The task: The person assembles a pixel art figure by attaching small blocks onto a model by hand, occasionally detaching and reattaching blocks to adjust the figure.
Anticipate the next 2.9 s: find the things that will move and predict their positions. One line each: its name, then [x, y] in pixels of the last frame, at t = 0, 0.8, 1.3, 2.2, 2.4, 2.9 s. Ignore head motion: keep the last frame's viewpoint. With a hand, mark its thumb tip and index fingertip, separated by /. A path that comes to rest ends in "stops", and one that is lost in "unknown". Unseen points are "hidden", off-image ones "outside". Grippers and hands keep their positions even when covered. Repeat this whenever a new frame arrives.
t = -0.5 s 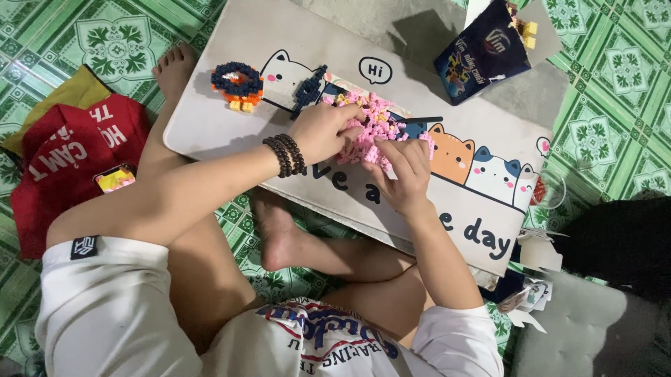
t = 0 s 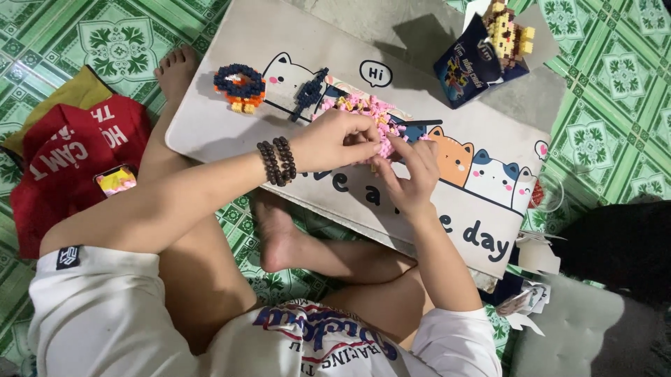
left hand: [377, 145]/[378, 150] [377, 151]/[372, 160] [377, 154]/[372, 165] [371, 150]/[368, 155] [374, 150]/[370, 151] [372, 150]/[363, 152]
right hand: [377, 154]/[391, 134] [398, 145]/[386, 145] [397, 145]/[386, 147] [392, 142]/[378, 145] [393, 141]/[378, 148] [382, 150]/[375, 156]

